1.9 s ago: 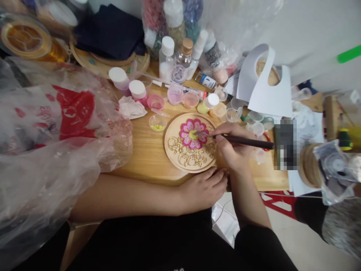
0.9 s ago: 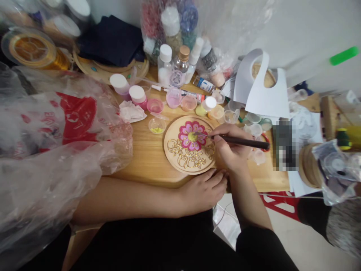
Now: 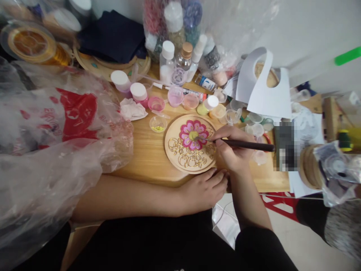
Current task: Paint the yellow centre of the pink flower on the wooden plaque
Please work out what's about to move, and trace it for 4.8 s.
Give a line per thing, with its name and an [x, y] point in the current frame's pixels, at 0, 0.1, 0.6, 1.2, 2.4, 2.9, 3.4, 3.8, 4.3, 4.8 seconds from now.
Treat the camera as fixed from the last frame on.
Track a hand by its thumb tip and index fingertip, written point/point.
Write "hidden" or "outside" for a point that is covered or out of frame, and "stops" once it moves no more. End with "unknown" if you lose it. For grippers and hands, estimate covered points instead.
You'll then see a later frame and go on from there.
palette knife with dark wooden handle: [235, 143] [234, 143] [236, 144] [236, 143] [241, 144] [238, 145] [236, 144] [239, 143] [238, 140] [275, 129]
left hand: [221, 192]/[227, 181] [221, 192]/[227, 181] [222, 191]/[227, 180] [222, 192]/[227, 180] [222, 192]/[227, 180] [222, 192]/[227, 180] [222, 191]/[227, 180] [222, 192]/[227, 181] [220, 193]/[226, 182] [223, 188]/[234, 176]
right hand: [217, 140]/[211, 143] [217, 140]/[212, 143] [218, 141]/[212, 144] [218, 140]/[212, 143] [221, 140]/[215, 143] [219, 141]/[213, 145] [217, 141]/[211, 144] [219, 138]/[214, 141] [221, 136]/[216, 139] [255, 124]/[240, 128]

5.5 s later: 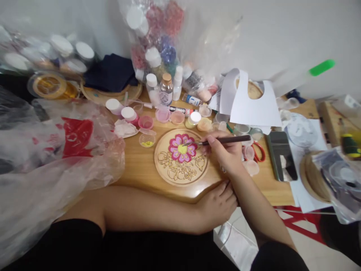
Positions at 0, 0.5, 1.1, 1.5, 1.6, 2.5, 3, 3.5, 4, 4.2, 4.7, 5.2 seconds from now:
palette knife with dark wooden handle: [220, 141] [217, 146] [221, 145] [220, 147] [220, 147] [219, 148] [217, 149] [220, 150] [218, 149] [217, 149] [217, 151] [217, 152]
right hand: [207, 137]/[202, 142] [205, 143]/[200, 147] [208, 142]/[203, 146] [207, 143]/[202, 148] [206, 145]/[201, 149] [204, 145]/[199, 149] [202, 148]/[197, 151] [207, 149]/[201, 149] [207, 149]/[201, 149] [207, 148]/[201, 148] [205, 151]/[198, 152] [204, 152]/[199, 153]

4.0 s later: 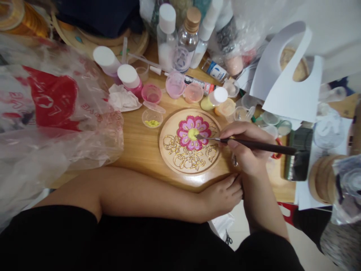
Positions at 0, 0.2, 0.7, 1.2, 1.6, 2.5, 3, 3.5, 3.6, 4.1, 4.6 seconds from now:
right hand: [228, 140]/[222, 139] [228, 139]/[221, 138] [224, 142]/[218, 143] [225, 143]/[218, 144] [228, 143]/[221, 144] [223, 143]/[217, 144] [223, 145]/[216, 144] [225, 144]/[218, 145] [225, 144]/[218, 145] [228, 142]/[222, 143] [227, 142]/[221, 143]

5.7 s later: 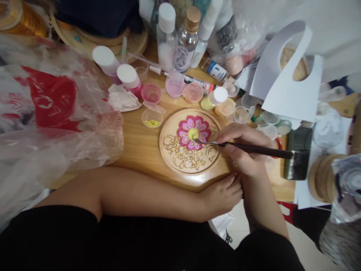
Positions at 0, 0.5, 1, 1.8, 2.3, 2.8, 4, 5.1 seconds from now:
palette knife with dark wooden handle: [244, 148] [244, 148] [244, 147] [249, 149] [251, 146] [252, 145] stops
right hand: [225, 144]/[219, 146] [225, 144]/[219, 146] [226, 145]/[219, 147] [228, 143]/[222, 146] [231, 141]/[224, 143] [232, 141]/[226, 142] [232, 139]/[226, 140] [234, 138]/[228, 140]

